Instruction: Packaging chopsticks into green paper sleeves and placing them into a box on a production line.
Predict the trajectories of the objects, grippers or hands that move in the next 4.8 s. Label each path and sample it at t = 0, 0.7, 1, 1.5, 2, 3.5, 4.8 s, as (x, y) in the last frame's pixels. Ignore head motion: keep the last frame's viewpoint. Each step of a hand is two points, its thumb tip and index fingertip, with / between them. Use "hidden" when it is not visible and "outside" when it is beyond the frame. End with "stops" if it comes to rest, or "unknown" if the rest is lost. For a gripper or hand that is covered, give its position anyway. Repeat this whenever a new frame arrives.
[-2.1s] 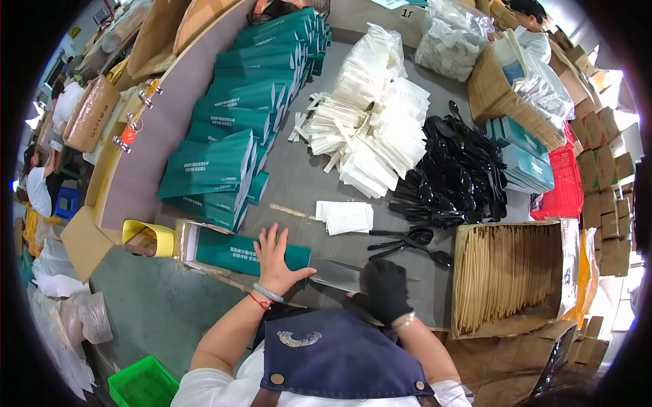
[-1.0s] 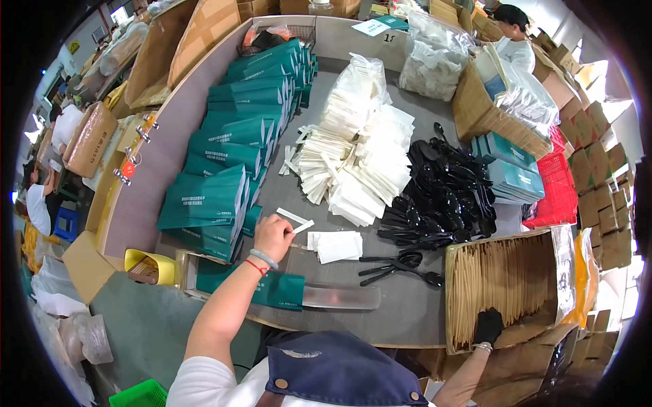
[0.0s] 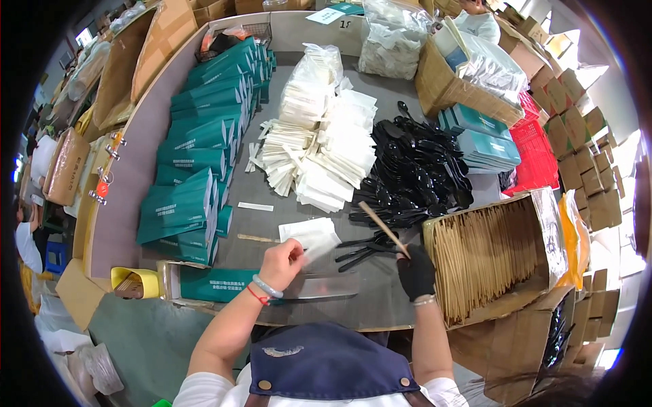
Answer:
clear plastic guide scoop: (320, 287) (320, 287) (320, 287) (362, 278) (352, 270) (320, 288) (320, 288)
green paper sleeve: (230, 285) (228, 286) (227, 284) (243, 286) (201, 250) (174, 201) (174, 201)
pair of wooden chopsticks: (385, 229) (310, 268) (321, 287) (325, 291) hidden hidden hidden
white folded napkin: (318, 244) (318, 287) (303, 288) hidden hidden hidden hidden
white folded napkin: hidden hidden hidden hidden (313, 233) (311, 229) (318, 287)
left hand: (302, 257)/(297, 251) (301, 307)/(305, 287) (286, 305)/(282, 275) (305, 300)/(309, 271) (250, 265)/(262, 258) (301, 242)/(296, 230) (298, 291)/(295, 280)
right hand: (400, 257)/(406, 249) (336, 281)/(335, 269) (355, 290)/(343, 278) (333, 295)/(336, 287) (353, 290)/(367, 263) (475, 277)/(476, 278) (383, 260)/(384, 255)

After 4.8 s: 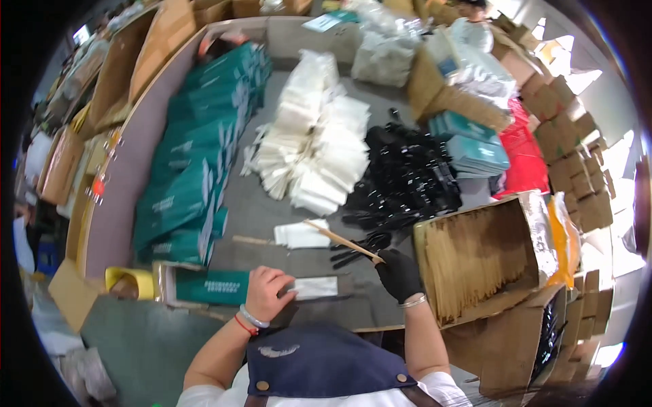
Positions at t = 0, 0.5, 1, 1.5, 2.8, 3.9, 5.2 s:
clear plastic guide scoop: (322, 288) (322, 288) (322, 288) (332, 287) (353, 281) (360, 282) (360, 282)
green paper sleeve: (224, 287) (213, 288) (218, 285) (231, 282) (175, 199) hidden hidden
stack of flat green sleeves: (480, 151) (480, 151) (480, 151) (480, 151) (480, 151) (479, 154) (337, 240)
pile of filled green sleeves: (202, 140) (202, 140) (202, 140) (202, 140) (210, 127) (224, 94) (220, 109)
pair of wooden chopsticks: (344, 241) (315, 278) (316, 290) (324, 294) hidden hidden hidden
white folded napkin: (314, 288) (301, 292) (309, 295) hidden hidden hidden hidden
left hand: (293, 294)/(291, 283) (290, 311)/(292, 290) (298, 308)/(301, 279) (305, 307)/(312, 280) (215, 232)/(194, 181) (217, 178)/(205, 137) (326, 243)/(329, 229)
right hand: (375, 263)/(376, 259) (350, 287)/(344, 277) (337, 292)/(328, 285) (344, 292)/(348, 289) (362, 288)/(374, 270) (455, 164)/(474, 163) (381, 290)/(378, 266)

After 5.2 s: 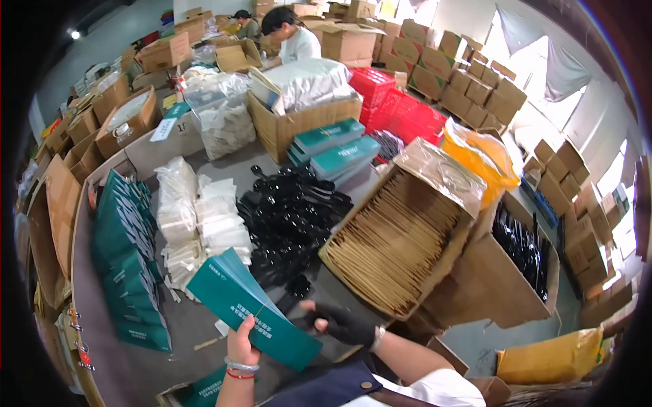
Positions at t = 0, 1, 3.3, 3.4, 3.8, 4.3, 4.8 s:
stack of flat green sleeves: (253, 310) (252, 327) (209, 361) (210, 362) (205, 357) (191, 361) (236, 386)
thin rubber band: (261, 308) (323, 357) hidden hidden hidden hidden hidden
left hand: (249, 316)/(248, 303) (240, 329)/(242, 317) (188, 363)/(192, 353) (188, 364)/(191, 354) (202, 360)/(196, 351) (214, 373)/(203, 363) (250, 389)/(243, 374)
right hand: (315, 326)/(304, 308) (344, 359)/(342, 360) (373, 308)/(371, 305) (371, 308)/(370, 305) (372, 354)/(368, 353) (283, 361)/(271, 311) (291, 372)/(276, 340)

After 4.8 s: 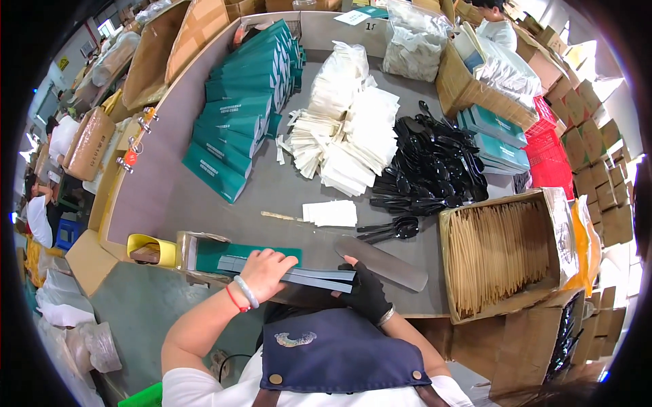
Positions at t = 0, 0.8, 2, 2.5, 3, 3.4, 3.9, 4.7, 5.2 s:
clear plastic guide scoop: (381, 263) (381, 263) (373, 262) (361, 273) (317, 271) (323, 274) stops
stack of flat green sleeves: (288, 275) (287, 280) (231, 258) (242, 255) stops
bunch of white toothpick packets: hidden hidden hidden hidden hidden (302, 156) (293, 194) (284, 200) (284, 200)
left hand: (283, 284)/(291, 266) (263, 284)/(270, 276) (281, 290)/(284, 243) (302, 275)/(273, 240) (299, 276)/(271, 234) (311, 192)/(313, 170) (282, 212)/(290, 197) (312, 214)/(312, 209) (320, 228)/(324, 212)
right hand: (334, 295)/(347, 257) (342, 294)/(343, 276) (359, 279)/(367, 251) (362, 291)/(370, 263) (307, 289)/(308, 259) (369, 268)/(378, 246) (448, 269)/(458, 257) (490, 280)/(493, 278) (432, 257)/(434, 252)

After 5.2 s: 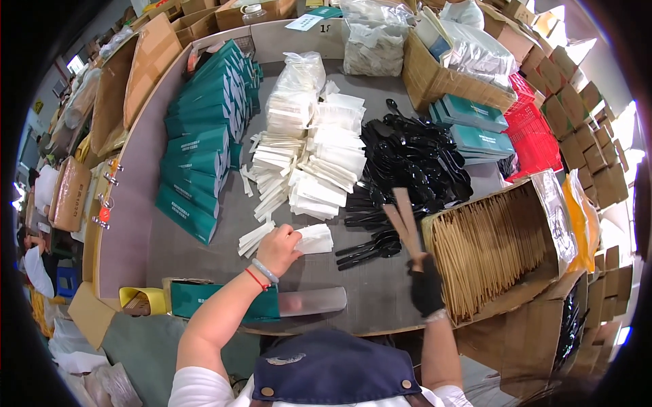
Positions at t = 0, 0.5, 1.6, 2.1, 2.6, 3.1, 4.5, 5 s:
clear plastic guide scoop: (308, 301) (308, 301) (308, 301) (354, 289) (342, 282) (329, 301) (315, 302) (315, 302)
green paper sleeve: (219, 301) (219, 301) (218, 303) (236, 303) (207, 268) (183, 242) stops
green paper sleeve: hidden hidden hidden hidden (242, 305) (226, 299) stops
pair of wooden chopsticks: (406, 228) (356, 251) (319, 302) (316, 306) hidden hidden hidden hidden
white folded napkin: (313, 238) (310, 239) (293, 306) hidden hidden hidden hidden hidden
black plastic spoon: hidden (368, 249) (310, 294) (317, 295) hidden hidden hidden hidden
left hand: (300, 254)/(300, 238) (299, 254)/(296, 247) (277, 322)/(275, 291) (301, 317)/(313, 287) (251, 287)/(262, 277) (286, 305)/(260, 274) (300, 256)/(298, 243) (303, 252)/(300, 247)
right hand: (419, 267)/(422, 261) (384, 263)/(385, 255) (355, 304)/(344, 294) (317, 309)/(320, 300) (348, 302)/(357, 274) (344, 316)/(348, 288) (495, 274)/(498, 273) (390, 263)/(390, 264)

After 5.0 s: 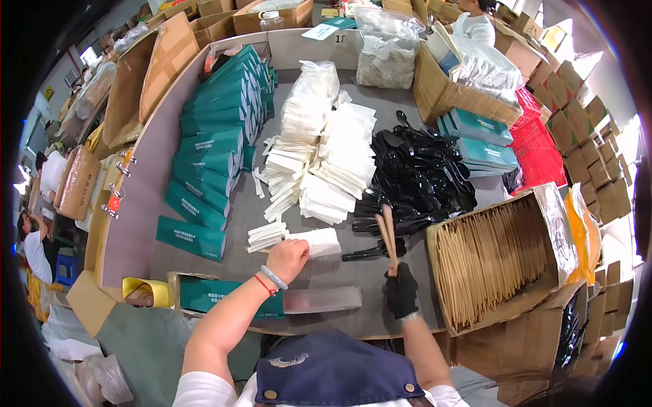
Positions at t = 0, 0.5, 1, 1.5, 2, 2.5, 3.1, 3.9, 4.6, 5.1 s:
clear plastic guide scoop: (316, 299) (316, 299) (316, 299) (316, 299) (356, 297) (365, 290) (353, 288) (299, 301) (321, 301) (321, 301)
green paper sleeve: (224, 298) (232, 302) (232, 301) (229, 299) (239, 303) (246, 297) (189, 243) stops
pair of wooden chopsticks: (388, 239) (338, 256) (291, 295) (333, 282) (310, 308) hidden hidden hidden hidden hidden
white folded napkin: (318, 242) (320, 304) (312, 302) (303, 300) hidden hidden hidden hidden hidden hidden
white folded napkin: hidden hidden hidden hidden hidden hidden hidden (317, 244) (315, 244) (324, 296)
black plastic spoon: (375, 251) (372, 247) (348, 271) (322, 297) (306, 299) hidden hidden hidden hidden hidden
left hand: (306, 258)/(304, 252) (306, 309)/(308, 301) (303, 319)/(308, 305) (288, 321)/(288, 296) (297, 324)/(300, 294) (299, 312)/(313, 293) (273, 294)/(257, 269) (280, 292)/(263, 264) (304, 256)/(301, 246) (308, 300)/(308, 289)
right hand: (390, 270)/(390, 272) (369, 265)/(371, 259) (328, 297)/(327, 287) (364, 296)/(359, 282) (329, 313)/(325, 305) (321, 308)/(326, 288) (356, 308)/(365, 280) (307, 313)/(308, 286) (486, 281)/(491, 279) (402, 260)/(405, 253)

